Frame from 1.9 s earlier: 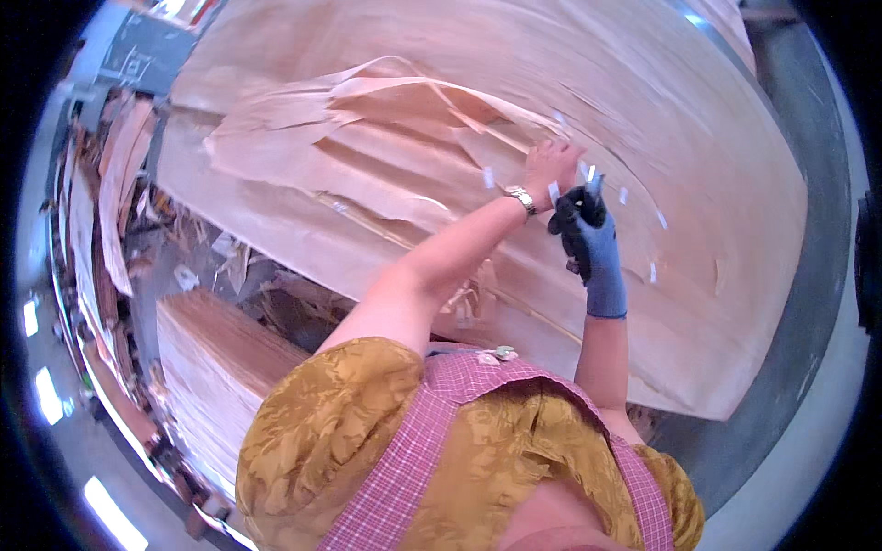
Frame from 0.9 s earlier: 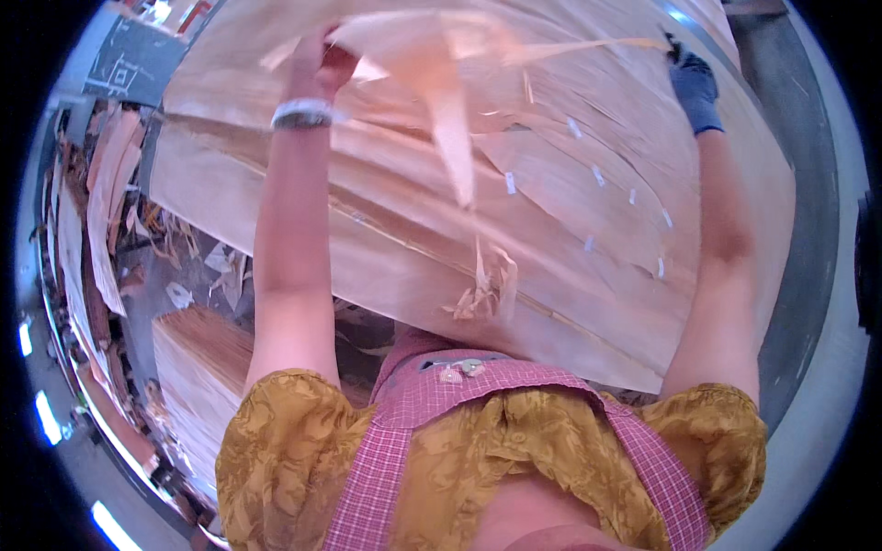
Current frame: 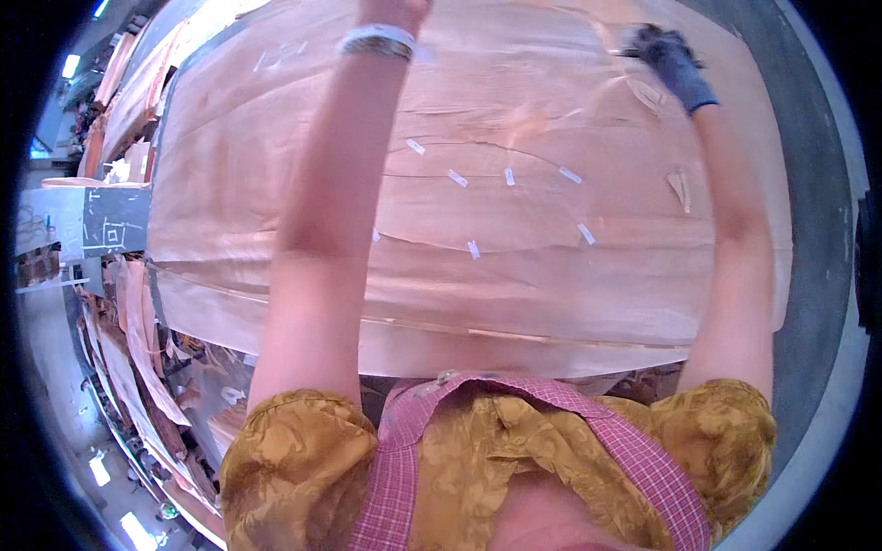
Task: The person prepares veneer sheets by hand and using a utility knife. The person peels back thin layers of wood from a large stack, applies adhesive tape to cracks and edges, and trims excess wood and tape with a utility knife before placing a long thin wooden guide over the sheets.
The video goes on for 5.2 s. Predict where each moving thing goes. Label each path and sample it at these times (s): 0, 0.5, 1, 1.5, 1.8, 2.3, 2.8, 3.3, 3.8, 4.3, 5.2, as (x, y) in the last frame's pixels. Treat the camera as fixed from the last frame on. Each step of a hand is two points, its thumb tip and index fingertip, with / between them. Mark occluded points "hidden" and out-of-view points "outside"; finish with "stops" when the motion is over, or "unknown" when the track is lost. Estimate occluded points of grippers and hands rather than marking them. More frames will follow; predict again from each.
utility knife: (637, 51) (590, 164) (704, 133) (539, 136) (534, 148) (478, 186) (389, 158) (346, 181) (399, 186) (359, 163) (473, 180)
long veneer strip: (408, 118) (495, 100) (483, 108) (456, 91) (432, 118) (381, 156) (346, 179) (288, 195) stops
wide ragged veneer piece with thin tail: (358, 119) (413, 107) stops
curled veneer shavings: (637, 85) (621, 113) (603, 144) stops
left hand: outside (474, 102)/(473, 102) (476, 110)/(481, 113) (394, 95)/(396, 102) (386, 124)/(385, 130) (332, 167)/(332, 172) (321, 188)/(310, 194) (331, 186)/(323, 177) (355, 183)/(332, 181) (358, 181)/(323, 177) (358, 181)/(331, 172)
right hand: (655, 61)/(650, 56) (607, 172)/(595, 168) (697, 144)/(698, 132) (548, 135)/(540, 120) (545, 148)/(533, 131) (482, 175)/(470, 165) (395, 171)/(396, 160) (355, 188)/(362, 177) (413, 188)/(417, 180) (372, 160)/(369, 156) (471, 190)/(480, 177)

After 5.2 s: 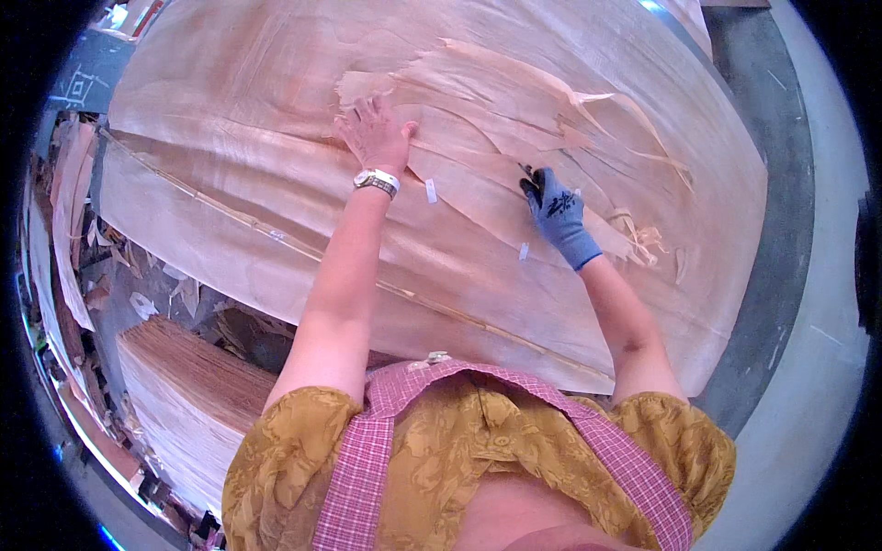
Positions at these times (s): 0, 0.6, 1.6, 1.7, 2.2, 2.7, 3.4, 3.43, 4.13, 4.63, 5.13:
utility knife: (531, 176) (534, 98) (460, 145) (469, 153) (466, 120) (517, 135) (496, 95) (492, 96) (491, 103) (484, 111) (511, 157)
long veneer strip: (469, 141) (466, 98) (629, 81) stops
left hand: (410, 122)/(383, 97) (441, 134)/(425, 85) (448, 90)/(426, 89) (450, 94)/(429, 88) (471, 108)/(448, 100) (445, 131)/(445, 123) (433, 131)/(444, 113) (433, 131)/(444, 112) (445, 131)/(466, 107) (443, 134)/(459, 114) (468, 167)/(481, 145)
right hand: (527, 185)/(537, 176) (534, 106)/(545, 107) (436, 156)/(428, 148) (438, 159)/(435, 144) (445, 151)/(441, 146) (493, 134)/(488, 123) (474, 104)/(471, 98) (470, 106)/(468, 99) (471, 114)/(488, 118) (495, 124)/(504, 126) (492, 164)/(488, 169)

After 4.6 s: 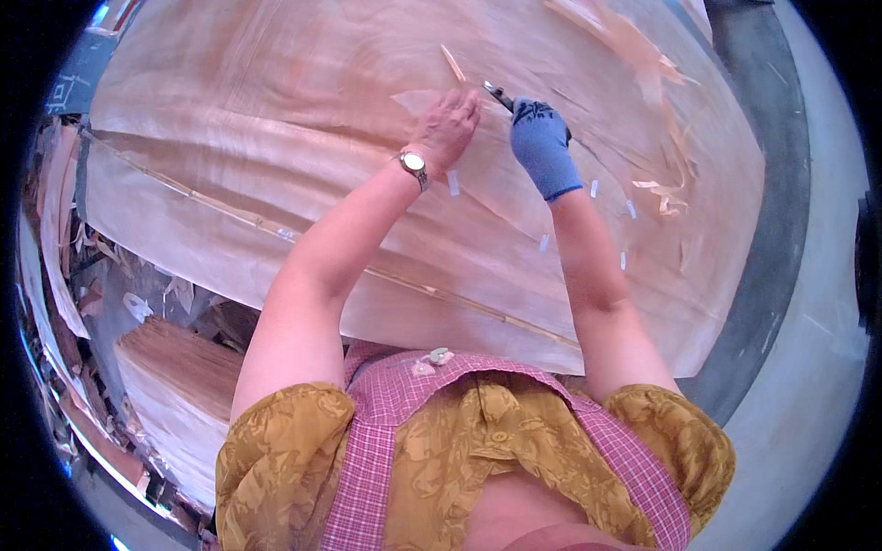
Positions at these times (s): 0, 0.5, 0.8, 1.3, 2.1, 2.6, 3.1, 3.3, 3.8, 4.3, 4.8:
utility knife: (503, 99) (531, 149) (512, 137) (412, 103) (651, 99) (658, 138) (616, 189) (616, 197) (562, 136) (586, 158) (626, 157)
long veneer strip: (648, 76) (648, 76) (648, 76) (648, 76) (648, 76) (668, 99) (624, 147) (620, 155) (586, 143) (608, 142) (608, 142)
wide ragged veneer piece with thin tail: (623, 34) (623, 34) (623, 34) (623, 34) (623, 34) (630, 49) (569, 72) stops
left hand: (461, 123)/(478, 102) (489, 158)/(503, 136) (493, 169)/(501, 145) (475, 184)/(458, 148) (480, 158)/(468, 138) (617, 79)/(597, 85) (550, 96)/(534, 103) (539, 110)/(525, 121) (531, 104)/(508, 112) (565, 133)/(551, 124) (574, 144)/(549, 113)
right hand: (514, 113)/(522, 116) (512, 155)/(506, 159) (519, 149)/(532, 148) (415, 122)/(430, 100) (641, 107)/(654, 107) (665, 145)/(666, 144) (633, 193)/(631, 182) (628, 204)/(628, 195) (570, 150)/(574, 142) (599, 170)/(600, 164) (636, 170)/(635, 162)

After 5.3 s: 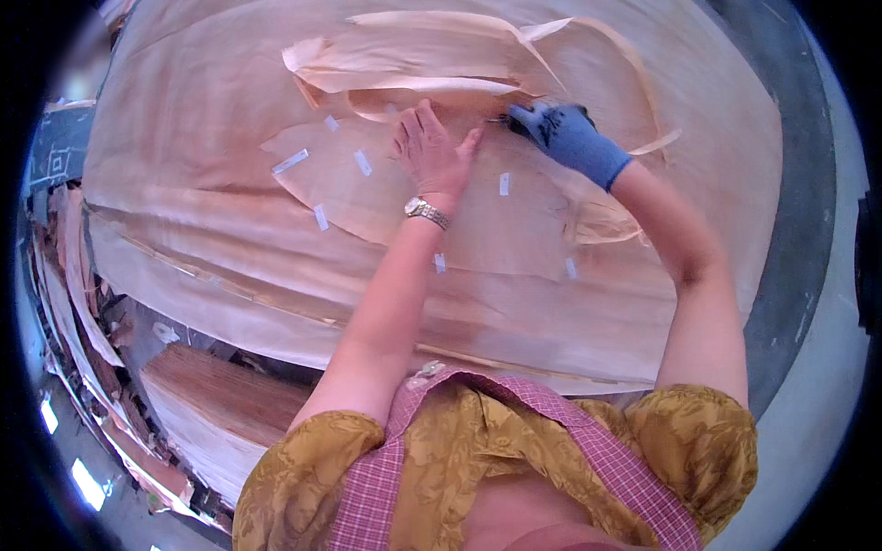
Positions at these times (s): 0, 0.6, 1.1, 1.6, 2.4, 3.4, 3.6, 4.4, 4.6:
utility knife: (507, 118) (595, 182) (616, 95) (541, 15) (683, 320) (591, 357) (531, 243) hidden hidden
long veneer strip: (480, 121) (480, 121) (530, 89) (485, 45) hidden hidden hidden hidden hidden
left hand: (476, 135)/(428, 103) (476, 126)/(463, 117) (499, 143)/(479, 109) (488, 125)/(462, 74) (565, 229)/(594, 206) (130, 291)/(131, 291) (62, 268)/(63, 265) unknown
right hand: (524, 128)/(515, 117) (593, 193)/(601, 183) (606, 107)/(610, 94) (546, 31)/(545, 22) (679, 332)/(690, 325) (577, 340)/(589, 335) (502, 242)/(513, 223) unknown

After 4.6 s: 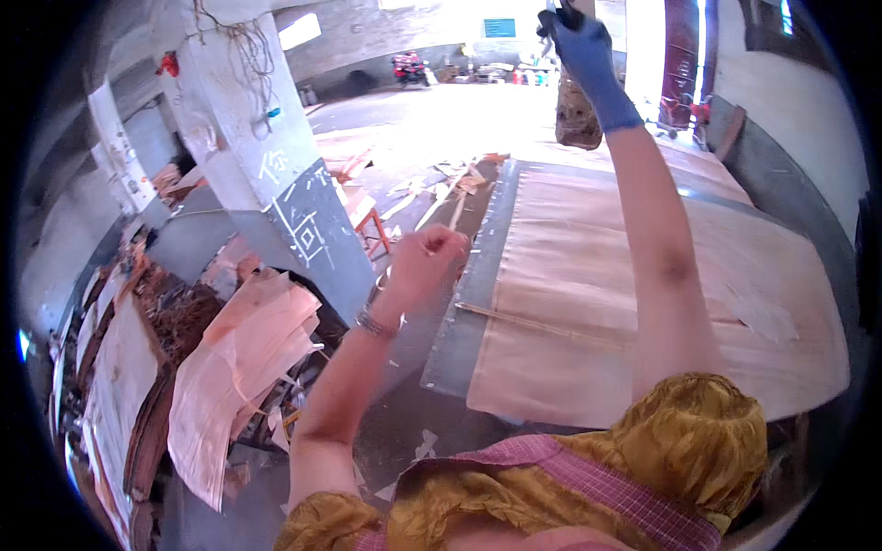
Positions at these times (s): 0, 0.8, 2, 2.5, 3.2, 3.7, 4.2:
utility knife: (551, 28) (447, 231) (452, 272) (478, 270) (425, 264) (358, 399) (406, 506)
long white tape strip: (546, 48) (433, 162) hidden hidden hidden (400, 374) (427, 481)
left hand: (455, 241)/(459, 244) (421, 172)/(442, 184) (487, 245)/(486, 243) (489, 241)/(490, 241) (433, 264)/(436, 263) (432, 352)/(439, 353) (437, 483)/(441, 485)
right hand: (539, 16)/(542, 18) (426, 223)/(431, 212) (450, 264)/(460, 265) (485, 264)/(487, 275) (428, 260)/(438, 265) (359, 394)/(365, 395) (418, 510)/(431, 512)

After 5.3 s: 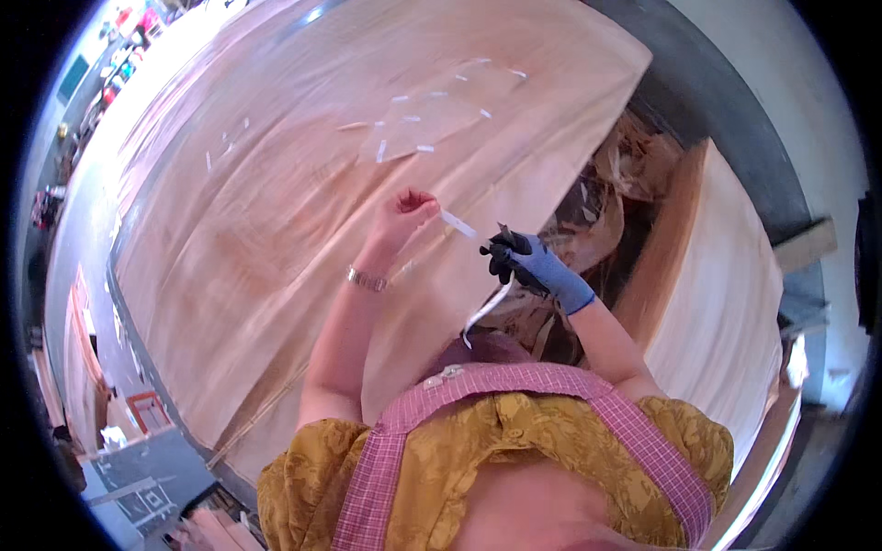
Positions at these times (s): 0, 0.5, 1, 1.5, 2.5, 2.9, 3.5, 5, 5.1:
utility knife: (510, 245) (478, 118) (471, 118) (475, 76) (483, 70) (468, 71) (401, 137) (520, 116) (521, 116)
long white tape strip: (482, 251) (449, 118) (445, 111) (454, 73) (469, 77) (469, 81) (448, 140) (502, 119) (503, 119)
left hand: (433, 204)/(430, 201) (401, 84)/(395, 86) (417, 104)/(410, 94) (424, 82)/(423, 71) (450, 80)/(445, 67) (456, 85)/(452, 73) (389, 179)/(364, 174) (516, 134)/(501, 108) (515, 135)/(501, 108)
right hand: (494, 245)/(483, 247) (463, 109)/(460, 118) (456, 113)/(456, 119) (460, 72)/(459, 79) (469, 65)/(466, 72) (461, 71)/(463, 75) (406, 140)/(404, 143) (513, 120)/(521, 120) (514, 119)/(520, 119)

